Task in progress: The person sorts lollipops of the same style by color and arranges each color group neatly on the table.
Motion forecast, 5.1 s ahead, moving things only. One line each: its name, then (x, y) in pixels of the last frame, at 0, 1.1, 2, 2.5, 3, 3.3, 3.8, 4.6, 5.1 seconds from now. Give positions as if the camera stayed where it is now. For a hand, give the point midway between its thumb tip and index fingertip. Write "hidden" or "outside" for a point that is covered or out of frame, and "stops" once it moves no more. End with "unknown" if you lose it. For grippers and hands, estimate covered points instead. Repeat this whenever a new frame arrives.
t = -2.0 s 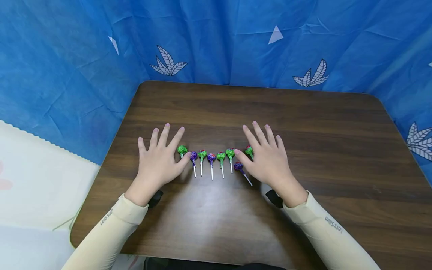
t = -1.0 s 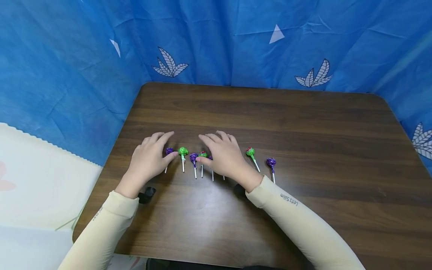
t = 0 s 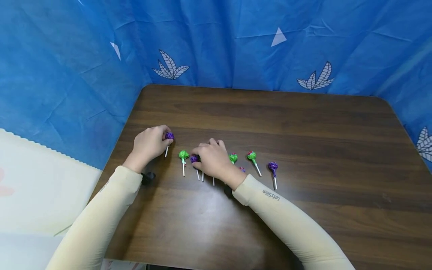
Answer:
purple lollipop: (169, 140) (176, 124) stops
purple lollipop: (196, 164) (194, 156) (192, 124) stops
purple lollipop: (213, 180) (213, 180) (213, 180) (213, 180) (213, 180) (213, 180) (213, 163) (219, 125) (220, 125)
left hand: (168, 137) (175, 121) (175, 120) (175, 119) (189, 123) (212, 155) (218, 162) (222, 122) (222, 121)
right hand: (190, 161) (190, 155) (190, 123) (192, 119) (229, 126) (235, 160) (239, 173) stops

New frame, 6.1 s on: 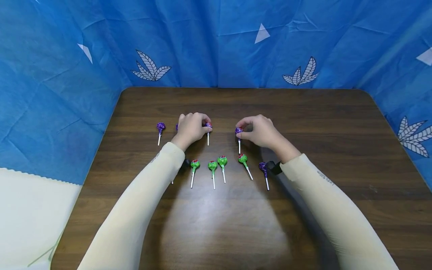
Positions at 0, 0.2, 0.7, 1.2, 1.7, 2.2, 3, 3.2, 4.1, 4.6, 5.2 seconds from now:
purple lollipop: (239, 136) (233, 128) (229, 129) stops
purple lollipop: (264, 172) (264, 172) (264, 172) (264, 172) (263, 157) (259, 126) stops
green lollipop: (162, 171) (162, 171) (162, 171) (162, 171) (162, 171) (162, 171) (162, 171) (162, 171) (156, 170) (145, 182) (145, 182)
left hand: (210, 127) (210, 127) (211, 126) (211, 125) (207, 124) (205, 139) (175, 146) (173, 155) (165, 160) (151, 174) (150, 176)
right hand: (236, 133) (231, 125) (225, 124) (255, 150) (260, 152) (257, 122) (226, 126) (204, 149) (190, 169) stops

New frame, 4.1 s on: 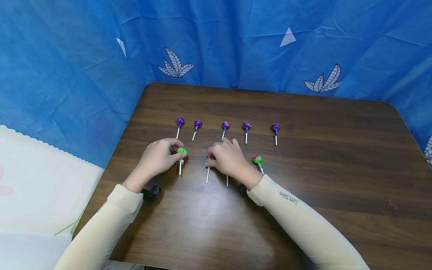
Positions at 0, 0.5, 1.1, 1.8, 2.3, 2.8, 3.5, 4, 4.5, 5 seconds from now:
green lollipop: (182, 157) (168, 168) (166, 170) (166, 170) (165, 170) (166, 170) stops
green lollipop: (209, 164) (210, 163) (210, 163) (198, 163) (185, 167) (183, 168) (199, 171) stops
green lollipop: (227, 180) (227, 180) (227, 180) (227, 180) (227, 180) (227, 180) (227, 180) (236, 165) (232, 162) (221, 168)
left hand: (183, 152) (168, 164) (167, 166) (168, 166) (168, 167) (168, 166) (197, 160) (230, 166) (228, 160) (218, 165)
right hand: (206, 164) (206, 164) (206, 164) (192, 163) (181, 167) (183, 160) (232, 160) (238, 161) stops

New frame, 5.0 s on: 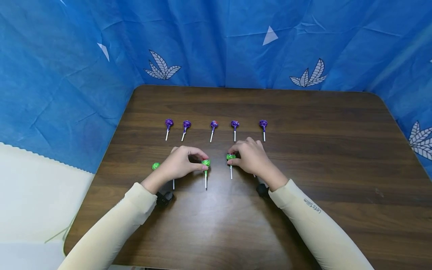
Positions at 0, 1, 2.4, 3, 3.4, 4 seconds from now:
green lollipop: (231, 161) (228, 171) stops
green lollipop: hidden hidden (258, 163) (261, 173) (261, 173) (256, 170)
right hand: (226, 160) (224, 168) (255, 160) (262, 170) stops

